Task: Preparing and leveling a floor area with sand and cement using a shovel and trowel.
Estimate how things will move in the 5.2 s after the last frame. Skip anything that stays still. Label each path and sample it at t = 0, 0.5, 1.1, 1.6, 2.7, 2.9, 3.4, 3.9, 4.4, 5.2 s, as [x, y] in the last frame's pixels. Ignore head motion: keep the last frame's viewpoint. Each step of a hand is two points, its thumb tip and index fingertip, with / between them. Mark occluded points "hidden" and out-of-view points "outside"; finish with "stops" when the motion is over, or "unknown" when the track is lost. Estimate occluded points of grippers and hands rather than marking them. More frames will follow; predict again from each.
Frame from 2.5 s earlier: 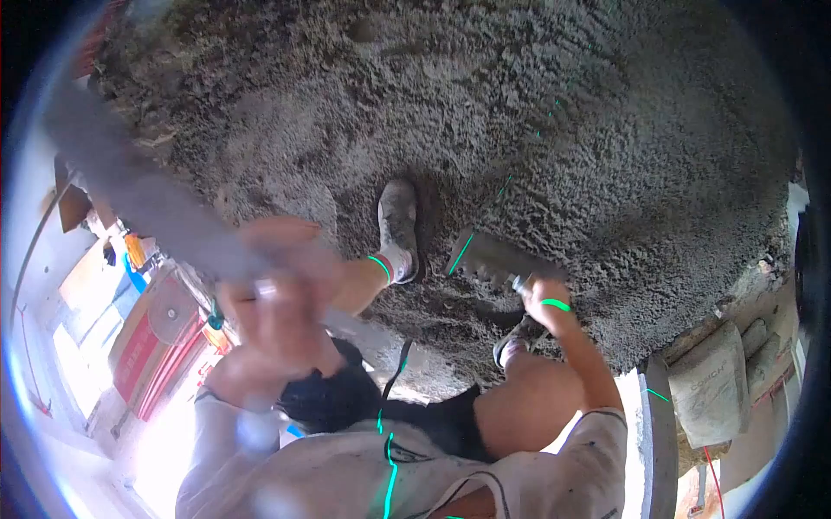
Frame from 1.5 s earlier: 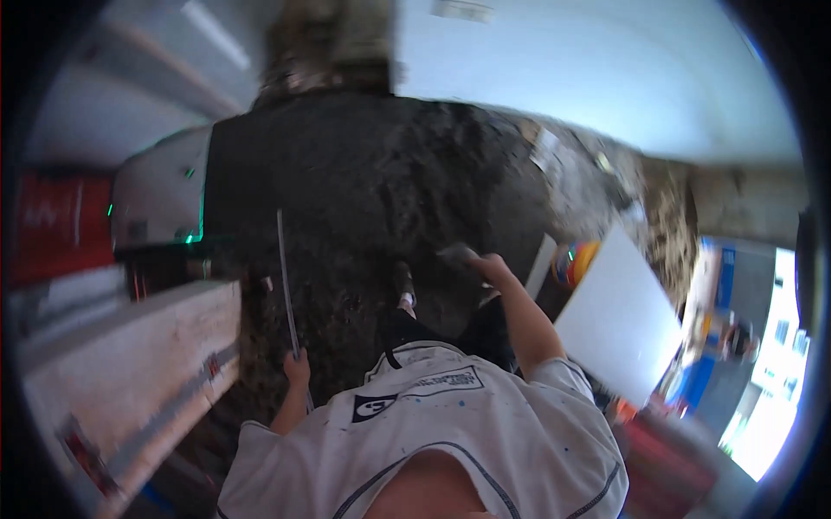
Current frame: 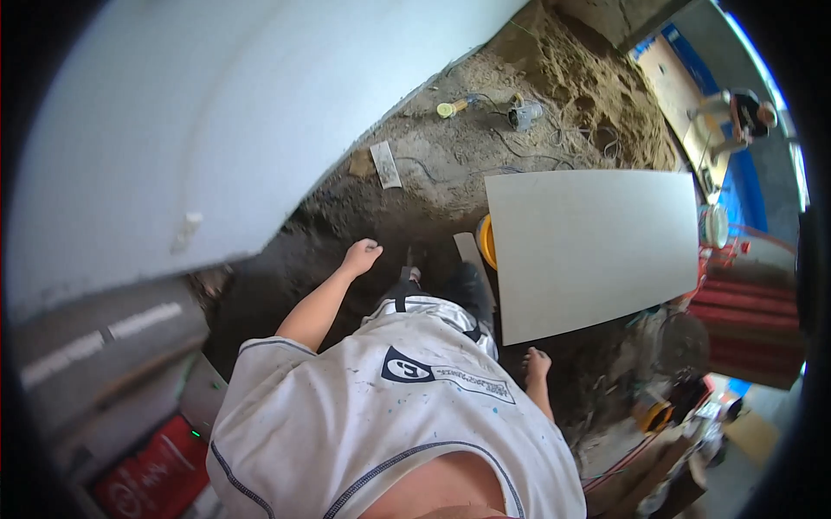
white power strip with blue cord: hidden [623, 183] [623, 183] [623, 183] [590, 161] [587, 158] [584, 144] stops
gray cord with white plug: hidden hidden hidden hidden [636, 136] [636, 134] [643, 135] [638, 148] [635, 149] [626, 151]
left hand: [382, 249]/[376, 247] [442, 99]/[434, 99] [545, 97]/[540, 99] [572, 72]/[567, 72] [642, 135]/[639, 140] [640, 135]/[635, 139] [637, 131]/[633, 132] stops
right hand: [531, 348]/[529, 350] [532, 206]/[530, 211] [573, 135]/[570, 138] [611, 149]/[610, 153] [643, 135]/[642, 136] [642, 130]/[641, 132] [647, 128]/[647, 130] [642, 137]/[637, 141] [643, 145]/[636, 145] [634, 149]/[628, 149]

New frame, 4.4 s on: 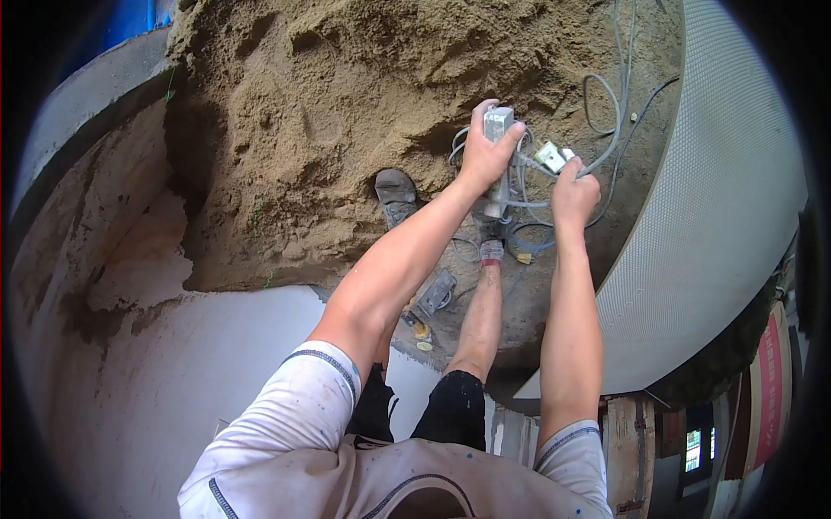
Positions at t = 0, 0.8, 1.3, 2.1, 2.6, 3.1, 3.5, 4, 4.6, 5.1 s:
white power strip with blue cord: [496, 162] [491, 153] [495, 184] [476, 288] [390, 429] [493, 437] [475, 493] [453, 333] [305, 381] outside
gray cord with white plug: [569, 157] [566, 204] [574, 142] [473, 108] [473, 108] [473, 108] [473, 108] [473, 108] [473, 108] hidden
gray cord with white and green plug: [551, 157] [557, 205] [561, 145] [512, 82] [512, 82] [512, 82] [512, 82] [512, 82] [512, 82] hidden
left hand: [521, 131]/[496, 107] [512, 127]/[501, 105] [510, 170]/[512, 159] [418, 130]/[428, 145] [473, 353]/[500, 328] [443, 326]/[451, 304] [487, 270]/[473, 266] [489, 393]/[487, 395] [413, 438]/[391, 410] outside
right hand: [573, 155]/[564, 169] [576, 205]/[568, 220] [588, 152]/[564, 152] [514, 413]/[537, 387] outside outside/[518, 506] outside/[454, 511] [479, 397]/[485, 384] [529, 409]/[491, 420] outside

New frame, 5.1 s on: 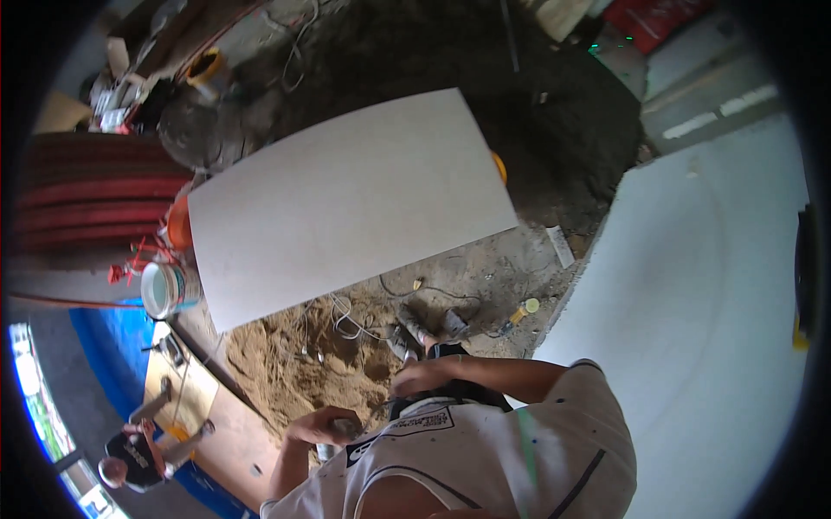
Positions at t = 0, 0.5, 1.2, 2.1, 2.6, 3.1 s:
white power strip with blue cord: [336, 435] [363, 428] [563, 105] [641, 90] [720, 133] [725, 122]
left hand: [349, 446]/[357, 430] [377, 450]/[379, 417] [557, 54]/[545, 69] [652, 94]/[648, 98] [736, 142]/[734, 144] [738, 132]/[735, 137]
right hand: [398, 404]/[399, 398] [596, 320]/[599, 316] [639, 280]/[635, 291] [736, 302]/[732, 306] unknown

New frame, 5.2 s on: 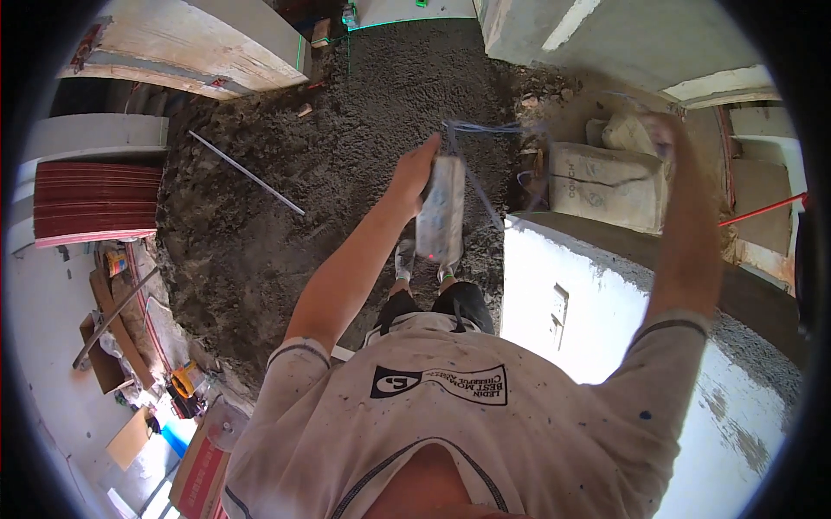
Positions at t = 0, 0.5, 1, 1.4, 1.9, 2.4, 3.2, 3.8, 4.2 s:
white power strip with blue cord: [441, 208] [490, 94] [715, 132] hidden hidden hidden hidden hidden hidden
long wooden-handled shovel: [119, 310] [119, 310] [119, 310] [119, 310] hidden hidden [123, 356] [135, 359] [144, 361]
left hand: [416, 142]/[430, 161] [458, 24]/[474, 40] [339, 309]/[335, 307] [321, 402]/[322, 402] [305, 392]/[310, 394] [259, 423]/[265, 420] [233, 383]/[238, 379] [234, 348]/[237, 343] [231, 347]/[235, 342]
right hand: [619, 101]/[617, 105] [481, 95]/[479, 83] [704, 110]/[704, 101] [551, 93]/[551, 76] [417, 300]/[414, 295] [263, 300]/[266, 300] [110, 384]/[110, 383] unknown

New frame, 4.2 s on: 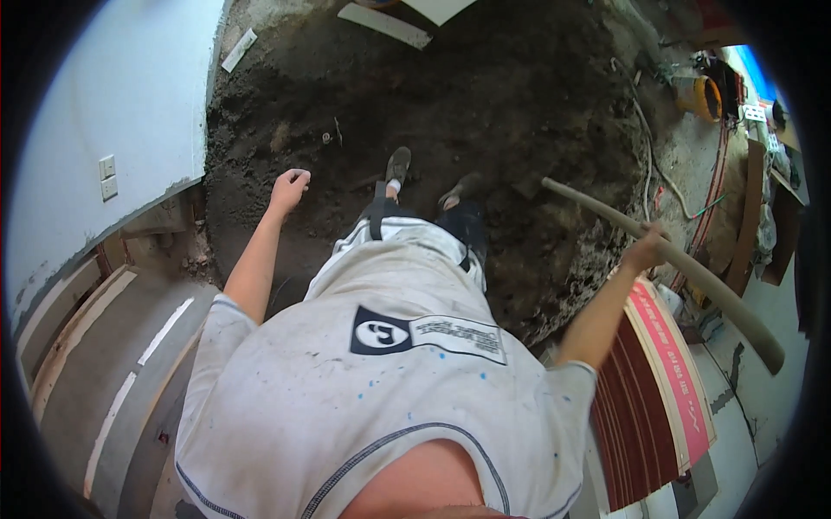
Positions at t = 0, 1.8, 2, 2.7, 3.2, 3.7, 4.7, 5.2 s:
long wooden-handled shovel: [643, 236] [644, 424] [620, 441] [355, 250] [318, 216] [351, 228] [289, 216] [340, 228]
right hand: [672, 240]/[670, 242] [602, 306]/[599, 305] [556, 259]/[552, 258] [394, 224]/[394, 227] [349, 203]/[344, 210] [396, 225]/[396, 228] [328, 206]/[327, 214] [398, 224]/[397, 228]

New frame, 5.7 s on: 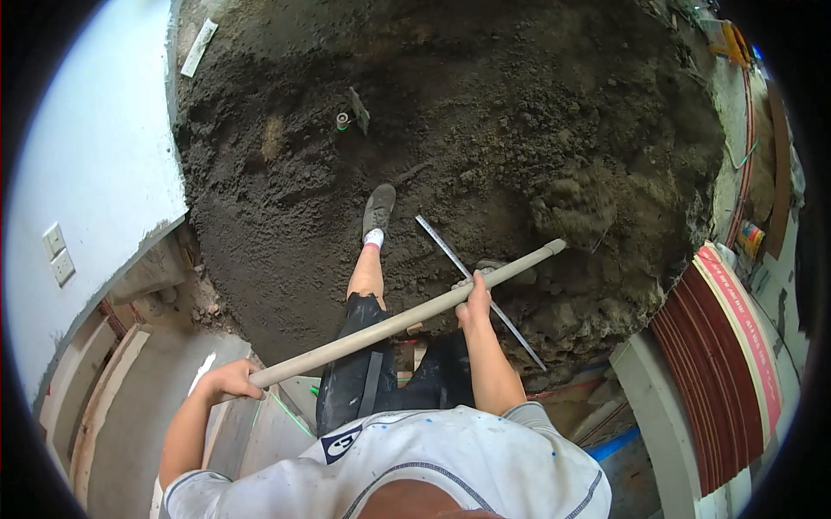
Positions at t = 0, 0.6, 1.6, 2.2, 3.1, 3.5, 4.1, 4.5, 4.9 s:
long wooden-handled shovel: [422, 313] [316, 289] [384, 381] [313, 390] [322, 302] [431, 227] [400, 341] [355, 386] [390, 356]
left hand: [256, 400]/[257, 394] [169, 427]/[165, 413] [331, 457]/[326, 451] [370, 495]/[367, 488] [211, 450]/[203, 439] [312, 324]/[308, 311] [334, 422]/[330, 416] [341, 512]/[341, 507] [323, 506]/[317, 499]
right hand: [474, 278]/[472, 279] [342, 253]/[343, 261] [427, 294]/[431, 301] [289, 330]/[296, 328] [349, 253]/[350, 257] [500, 165]/[505, 170] [455, 253]/[457, 260] [356, 342]/[362, 339] [398, 304]/[403, 310]

